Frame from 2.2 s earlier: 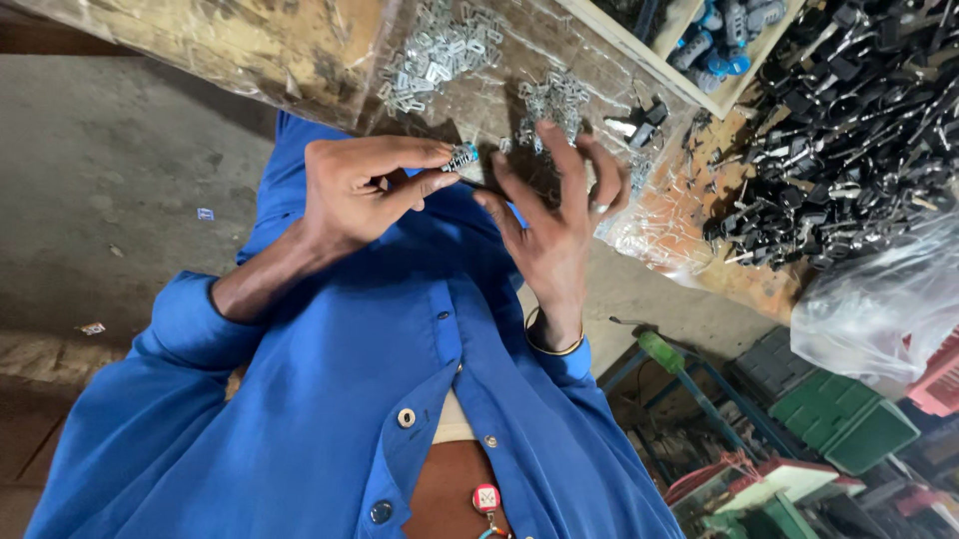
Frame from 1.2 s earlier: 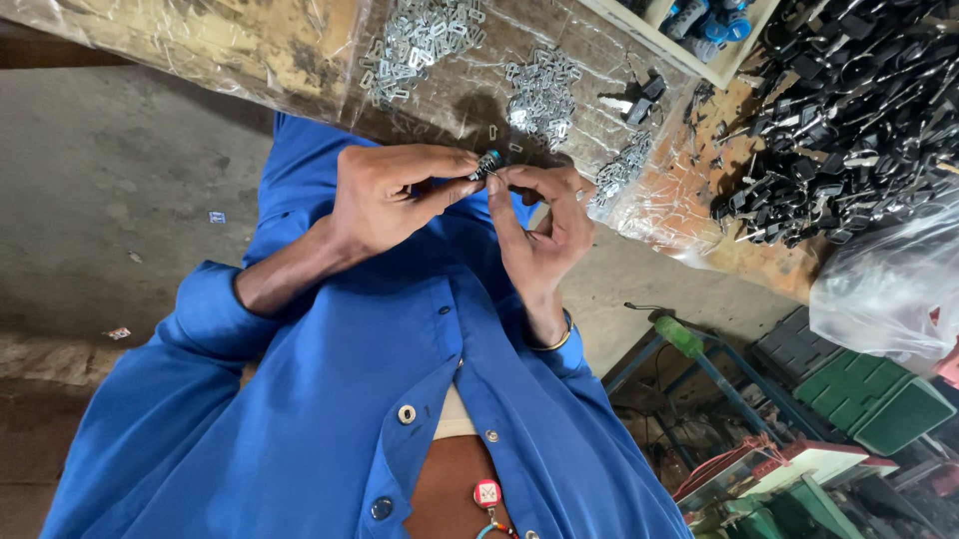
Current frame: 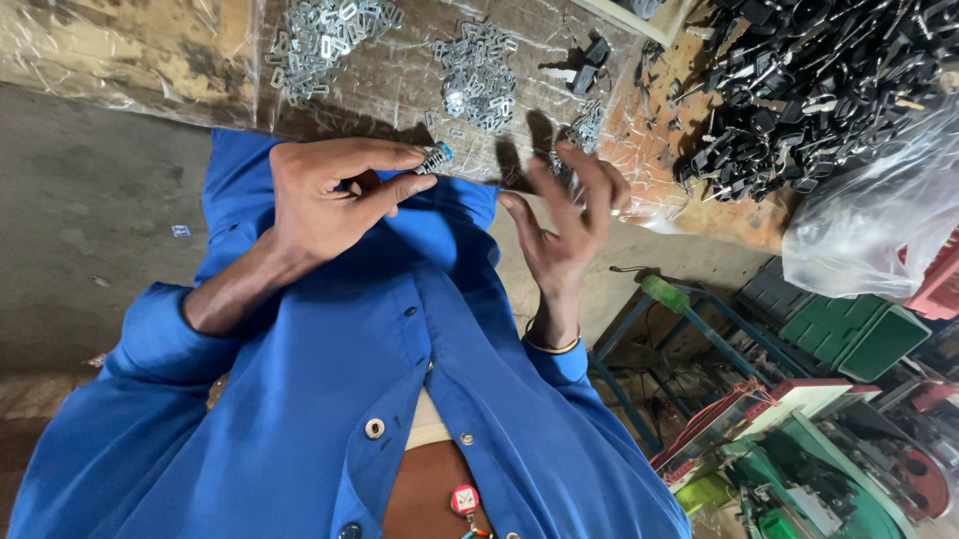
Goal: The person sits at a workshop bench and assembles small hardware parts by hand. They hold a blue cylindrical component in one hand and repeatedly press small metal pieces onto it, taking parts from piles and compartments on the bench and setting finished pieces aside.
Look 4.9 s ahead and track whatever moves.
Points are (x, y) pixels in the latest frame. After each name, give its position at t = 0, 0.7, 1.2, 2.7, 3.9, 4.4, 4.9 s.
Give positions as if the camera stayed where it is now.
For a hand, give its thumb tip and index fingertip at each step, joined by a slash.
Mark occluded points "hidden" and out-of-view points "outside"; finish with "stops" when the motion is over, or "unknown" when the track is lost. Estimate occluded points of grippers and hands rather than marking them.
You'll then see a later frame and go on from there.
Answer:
blue-capped lock cylinder: (435, 159) (439, 156) (460, 189) (441, 151) (443, 181) (441, 190) hidden
black-headed key: (583, 67) (583, 67) (583, 67) (583, 67) (617, 175) (703, 112) (802, 40)
left hand: (419, 182)/(415, 155) (428, 180)/(418, 154) (434, 209)/(443, 196) (427, 174)/(418, 146) (428, 183)/(437, 163) (422, 193)/(431, 176) (443, 251)/(462, 217)
right hand: (500, 193)/(523, 173) (464, 190)/(469, 177) (485, 205)/(500, 192) (458, 181)/(465, 170) (614, 172)/(627, 153) (452, 199)/(465, 182) outside

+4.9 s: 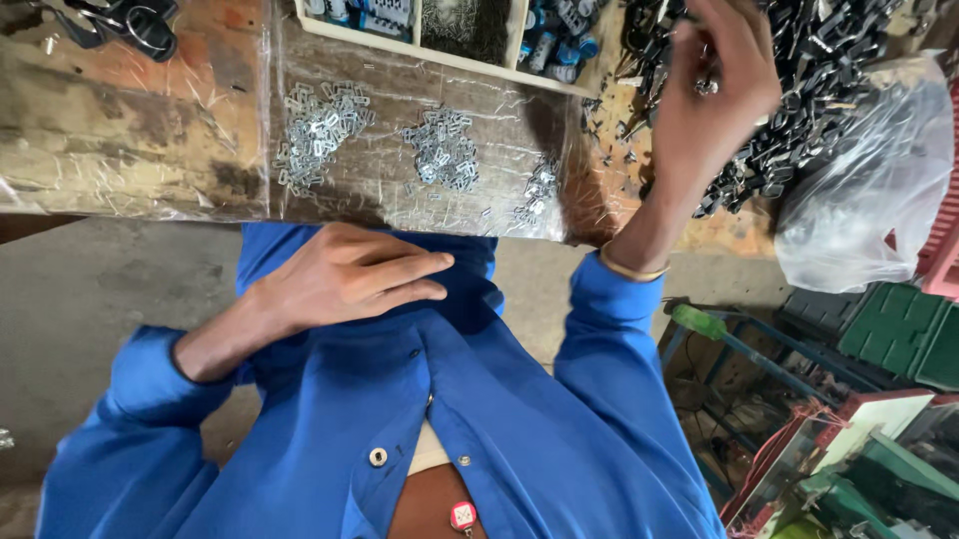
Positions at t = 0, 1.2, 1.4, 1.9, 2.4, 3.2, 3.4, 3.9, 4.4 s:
black-headed key: hidden hidden hidden hidden (533, 106) (513, 118) stops
left hand: (435, 297)/(446, 264) outside (566, 6)/outside (441, 19)/outside (460, 2)/outside outside outside (454, 10)/outside (458, 5)/outside
right hand: (678, 33)/outside (608, 35)/outside (608, 58)/(622, 35) (649, 111)/(659, 127) (537, 134)/(551, 114) outside outside (474, 3)/outside (489, 9)/outside

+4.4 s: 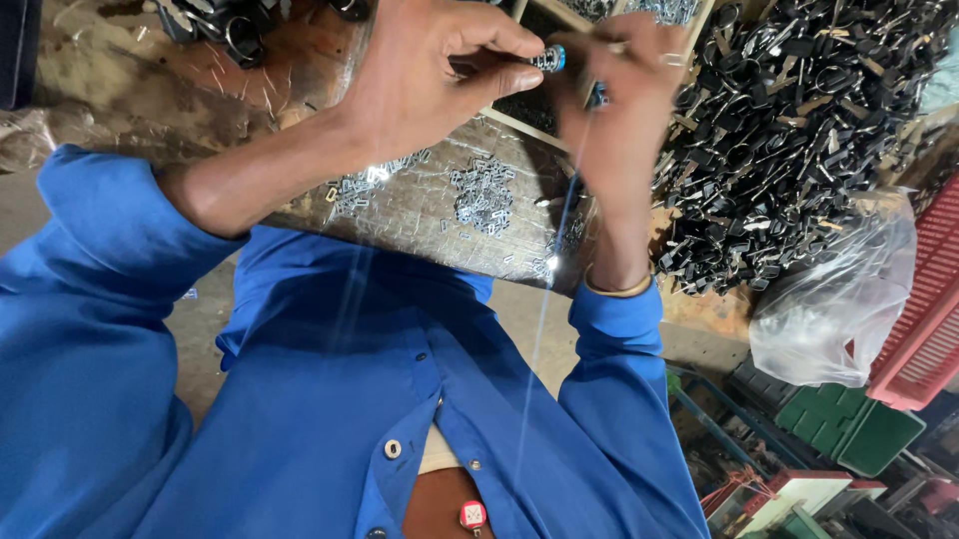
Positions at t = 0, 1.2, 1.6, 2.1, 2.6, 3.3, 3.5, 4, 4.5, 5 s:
right hand: (551, 80)/(566, 58) (563, 80)/(568, 49) (568, 69)/(580, 63) (545, 70)/(553, 56) (530, 83)/(555, 80) (578, 39)/(576, 43) (561, 49)/(552, 50) (539, 66)/(544, 50) (563, 52)/(568, 39) (557, 46)/(551, 46)

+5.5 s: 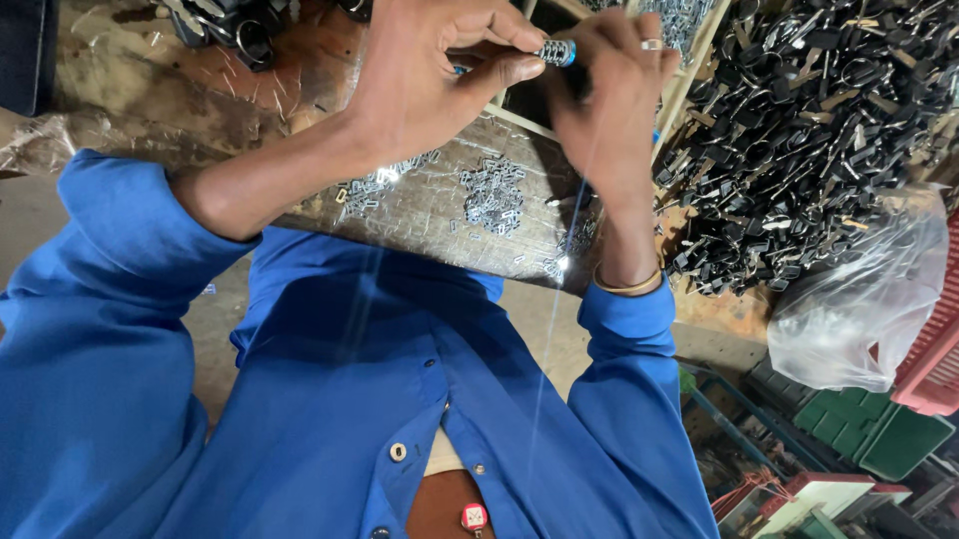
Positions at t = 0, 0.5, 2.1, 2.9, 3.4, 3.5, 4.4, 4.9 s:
blue-capped lock cylinder: (554, 52) (552, 51) hidden (373, 235) (389, 242) (404, 246) (449, 250) (441, 254)
left hand: (532, 67)/(527, 42) (526, 65)/(524, 41) (455, 106)/(448, 98) (357, 247)/(354, 225) (379, 258)/(372, 235) (392, 261)/(386, 238) (438, 271)/(438, 256) (428, 272)/(424, 255)
right hand: (549, 73)/(555, 54) (585, 44)/(588, 34) (486, 235)/(513, 235) (399, 232)/(423, 183) (421, 268)/(428, 256) (432, 271)/(437, 263) (460, 266)/(475, 256) (506, 281)/(540, 259)

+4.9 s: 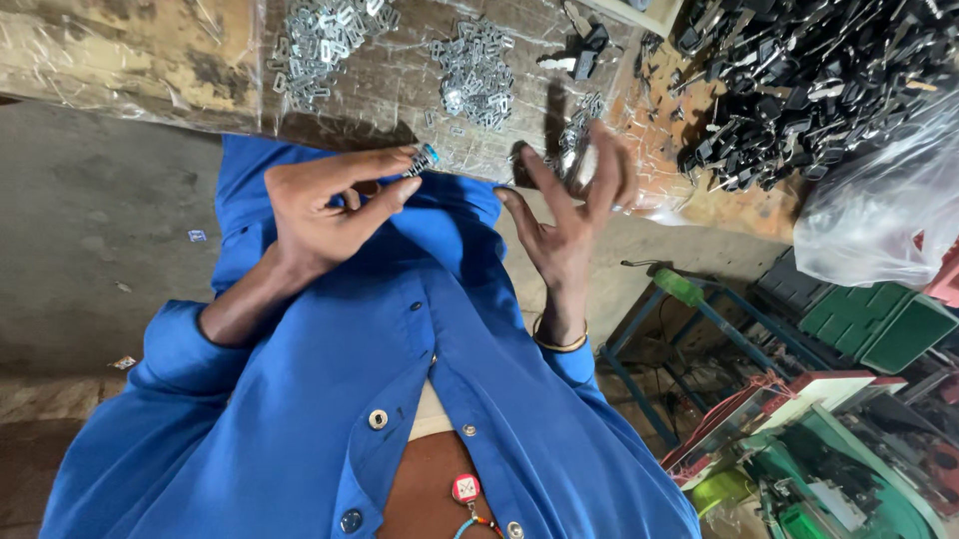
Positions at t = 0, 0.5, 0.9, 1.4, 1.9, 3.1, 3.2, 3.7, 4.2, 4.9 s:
blue-capped lock cylinder: (421, 160) (420, 151) (426, 147) (419, 149) (422, 147) (355, 123) (356, 122) (386, 133) (346, 137) (433, 143)
left hand: (408, 184)/(400, 162) (407, 176)/(396, 155) (414, 173)/(404, 149) (406, 173)/(397, 150) (410, 175)/(401, 150) (347, 150)/(333, 128) (348, 149)/(334, 127) (381, 159)/(366, 134) (336, 158)/(328, 138) (419, 167)/(411, 141)
right hand: (502, 190)/(538, 160) (498, 186)/(501, 183) (453, 166)/(466, 156) (433, 165)/(440, 143) (461, 164)/(463, 153) (398, 120)/(410, 88) (400, 152)/(416, 123) (402, 153)/(436, 111) (363, 166)/(355, 119) (473, 142)/(478, 135)

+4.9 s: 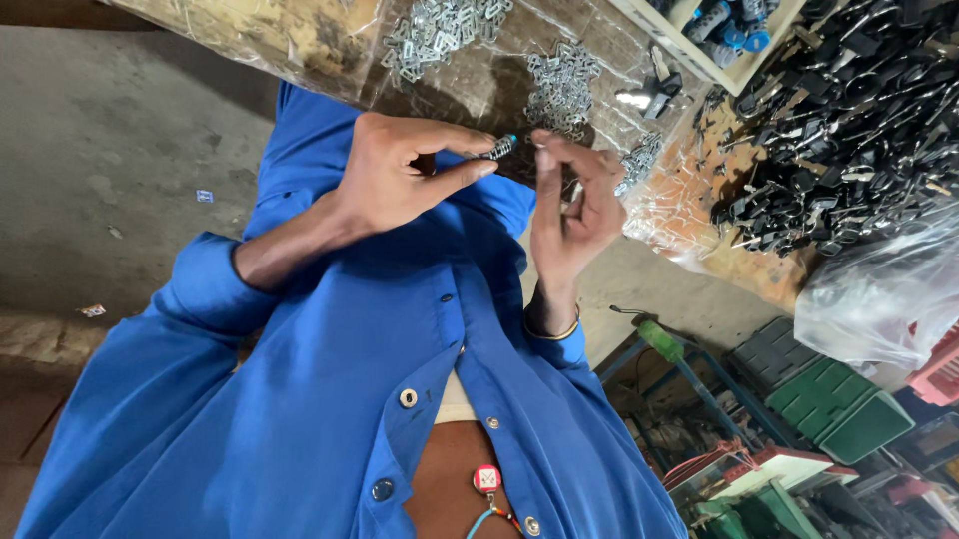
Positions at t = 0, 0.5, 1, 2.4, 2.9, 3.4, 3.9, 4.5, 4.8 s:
blue-capped lock cylinder: (501, 147) (508, 152) (513, 159) (513, 152) (521, 194) (512, 179) (492, 160) (489, 163) (497, 185)
black-headed key: (655, 91) (655, 91) (655, 91) (655, 91) (655, 91) (675, 181) (553, 186) (549, 173) hidden
left hand: (482, 166)/(482, 141) (475, 176)/(485, 157) (489, 181)/(491, 160) (484, 175)/(490, 154) (478, 201)/(504, 195) (504, 189)/(520, 162) (493, 164)/(504, 138) (486, 171)/(496, 143) (485, 193)/(493, 160)
right hand: (539, 154)/(546, 148) (504, 177)/(529, 169) (514, 179)/(544, 174) (511, 173)/(545, 152) (495, 208)/(524, 185) (653, 168)/(679, 167) (528, 201)/(549, 179) (539, 181)/(557, 162) (515, 210)/(525, 198)

